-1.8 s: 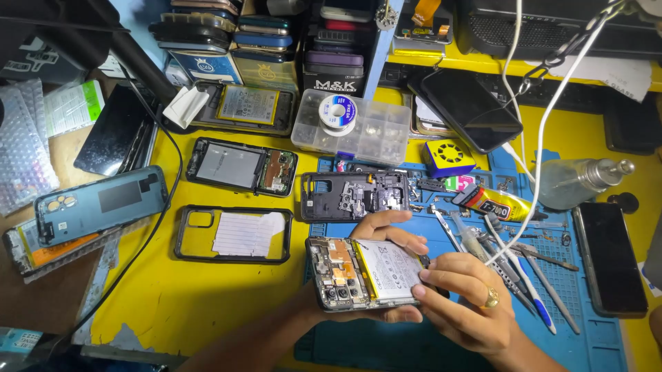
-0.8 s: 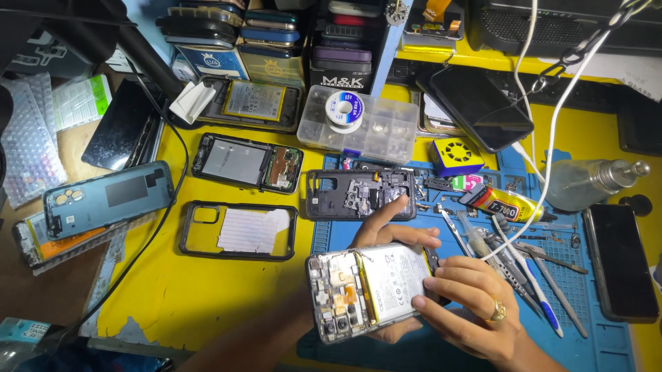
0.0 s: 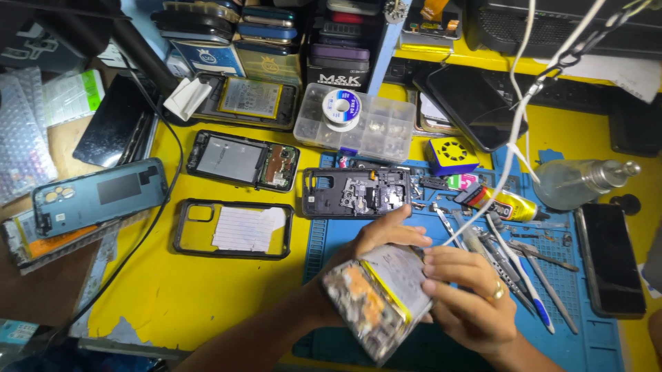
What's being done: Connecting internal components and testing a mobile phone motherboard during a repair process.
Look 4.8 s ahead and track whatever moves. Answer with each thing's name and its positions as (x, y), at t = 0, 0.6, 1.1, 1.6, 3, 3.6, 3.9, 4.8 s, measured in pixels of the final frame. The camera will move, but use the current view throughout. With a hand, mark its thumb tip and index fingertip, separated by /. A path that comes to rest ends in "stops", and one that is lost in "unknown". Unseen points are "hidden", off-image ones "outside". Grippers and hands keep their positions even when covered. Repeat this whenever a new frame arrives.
black smartphone with exposed battery and motherboard: (379, 300) (382, 216) (356, 202) (355, 199) (361, 206) (353, 203) (355, 204) (341, 197)
white charging cable: (514, 134) (518, 142) (495, 131) (450, 134) (481, 143) (464, 137) (472, 129) (472, 129)
left hand: (416, 327)/(404, 212) (413, 258)/(426, 238) (393, 228)/(395, 207) (381, 222)/(391, 222) (398, 238)/(405, 229) (389, 227)/(399, 217) (392, 230)/(400, 234) (377, 216)/(388, 209)
right hand: (434, 298)/(425, 281) (431, 243)/(435, 216) (414, 252)/(421, 239) (425, 250)/(420, 250) (423, 256)/(416, 261) (419, 258)/(424, 231) (433, 250)/(448, 217) (446, 244)/(455, 215)

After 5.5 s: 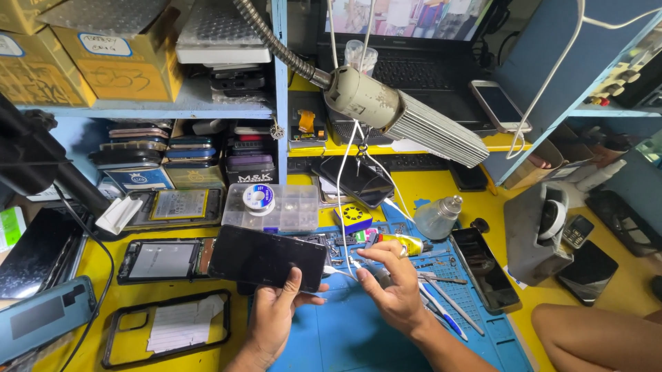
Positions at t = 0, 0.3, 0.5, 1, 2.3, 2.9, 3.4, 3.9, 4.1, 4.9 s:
black smartphone with exposed battery and motherboard: (268, 259) (270, 261) (286, 260) (305, 267) (297, 341) (299, 341) (310, 346) stops
white charging cable: (338, 186) (338, 186) (338, 186) (336, 202) (361, 205) (368, 193) stops
left hand: (297, 269)/(313, 268) (300, 269)/(315, 271) (317, 274)/(328, 275) (329, 288)/(341, 272) (219, 247)/(247, 267) (237, 251)/(265, 272) (243, 255)/(270, 273) (285, 284)/(310, 293) (335, 272)/(333, 277) (400, 138)/(320, 99)
right hand: (359, 272)/(359, 252) (355, 274)/(358, 253) (343, 288)/(352, 256) (326, 302)/(320, 259) (328, 368)/(308, 312) (328, 367)/(304, 306) (322, 359)/(304, 299) (335, 285)/(336, 284) (339, 280)/(340, 279) (346, 281)/(347, 280)

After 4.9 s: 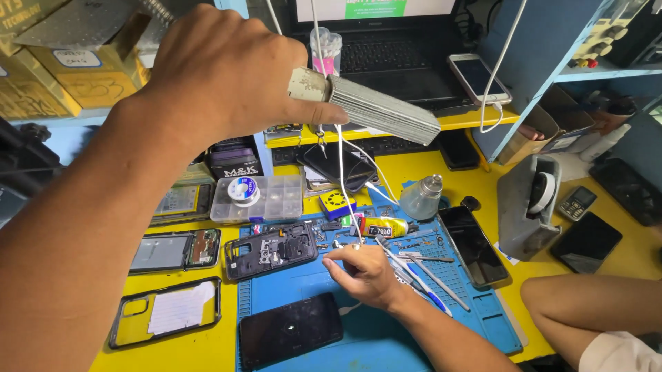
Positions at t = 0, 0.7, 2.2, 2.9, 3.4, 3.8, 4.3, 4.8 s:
left hand: (347, 119)/(269, 88) (353, 111)/(303, 55) (303, 282)/(308, 293) (305, 284)/(310, 294) (305, 286)/(312, 294) (290, 276)/(303, 285) (309, 275)/(311, 266) (313, 299)/(311, 285)
right hand: (324, 263)/(325, 262) (324, 262)/(325, 261) (309, 276)/(306, 272) (312, 277)/(309, 272) (310, 280)/(308, 274) (312, 277)/(306, 272) (317, 271)/(318, 274) (316, 268)/(312, 261)

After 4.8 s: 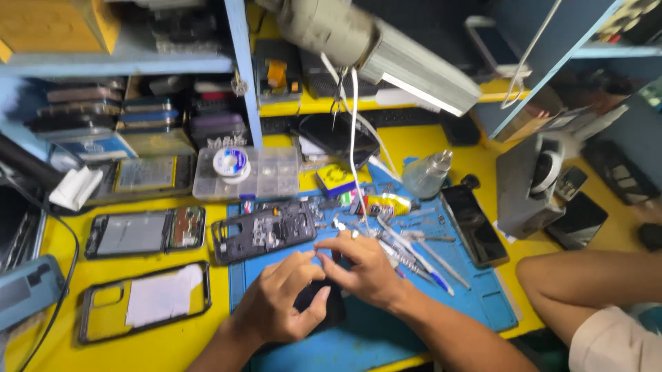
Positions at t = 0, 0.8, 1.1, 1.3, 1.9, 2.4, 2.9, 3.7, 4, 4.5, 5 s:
left hand: (322, 292)/(320, 278) (293, 286)/(305, 273) (295, 288)/(301, 281) (310, 295)/(313, 283) (322, 307)/(313, 316) (312, 295)/(304, 320) (316, 300)/(311, 317) (250, 234)/(265, 229) (249, 234)/(261, 227) (244, 231)/(258, 228) (250, 233)/(259, 233)
right hand: (321, 256)/(317, 249) (329, 257)/(313, 248) (316, 253)/(310, 249) (318, 245)/(313, 245) (325, 252)/(325, 245) (326, 258)/(325, 248) (323, 253)/(321, 247) (362, 216)/(361, 212) (407, 196)/(408, 189) (455, 180)/(449, 175) (456, 170)/(452, 165)

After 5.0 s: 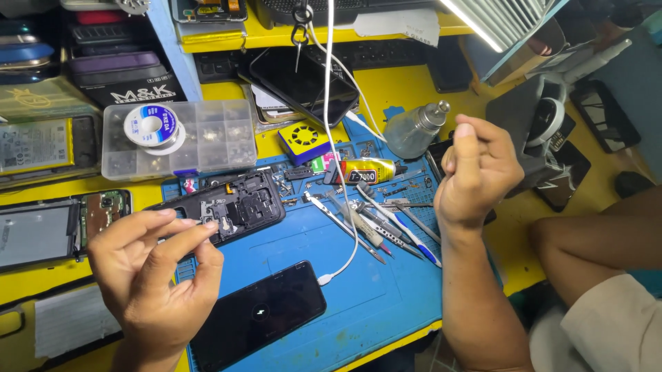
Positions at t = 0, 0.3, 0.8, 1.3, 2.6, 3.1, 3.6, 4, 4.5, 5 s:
left hand: (195, 229)/(207, 230) (199, 227)/(210, 230) (213, 237)/(223, 231) (204, 233)/(218, 226) (180, 217)/(195, 216) (174, 223)/(189, 221) (171, 224)/(176, 224) (173, 226)/(180, 224) stops
right hand: (464, 128)/(459, 121) (432, 131)/(431, 134) (394, 148)/(391, 150) (356, 192)/(352, 191) (277, 339)/(246, 272) (267, 301)/(248, 283) (270, 354)/(231, 289) (271, 353)/(233, 296) (265, 361)/(228, 328) (269, 355)/(229, 310)

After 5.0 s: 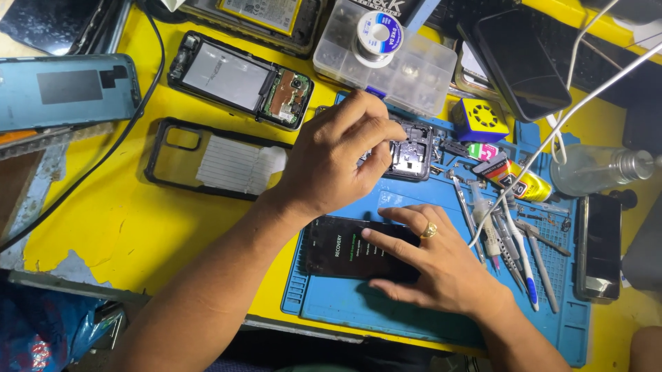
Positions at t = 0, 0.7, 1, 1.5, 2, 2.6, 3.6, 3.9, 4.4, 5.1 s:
black smartphone with exposed battery and motherboard: (359, 250) (359, 250) (359, 250) (359, 250) (360, 248) (411, 212) (554, 176) (549, 171) (544, 164) (533, 173)
white charging cable: (550, 136) (550, 136) (550, 136) (550, 136) (550, 136) (575, 114) (595, 103) (580, 95) (590, 85) (599, 84)
slim metal hand tool: (468, 215) (468, 215) (468, 215) (468, 215) (468, 215) (468, 215) (468, 215) (472, 224) (503, 212) (493, 214)
left hand: (379, 134)/(396, 138) (377, 128)/(394, 133) (376, 123)/(396, 130) (379, 125)/(396, 131) (375, 125)/(395, 131) (361, 89)/(364, 69) (463, 228)/(472, 219) (472, 231)/(475, 237) (503, 231)/(513, 225) (491, 239)/(520, 192)
right hand: (370, 288)/(364, 231) (391, 266)/(377, 246) (376, 282)/(377, 221) (375, 282)/(379, 232) (370, 287)/(375, 211) (420, 261)/(431, 191) (601, 258)/(583, 176) (580, 253)/(572, 166) (561, 245)/(572, 162) (521, 228)/(584, 165)

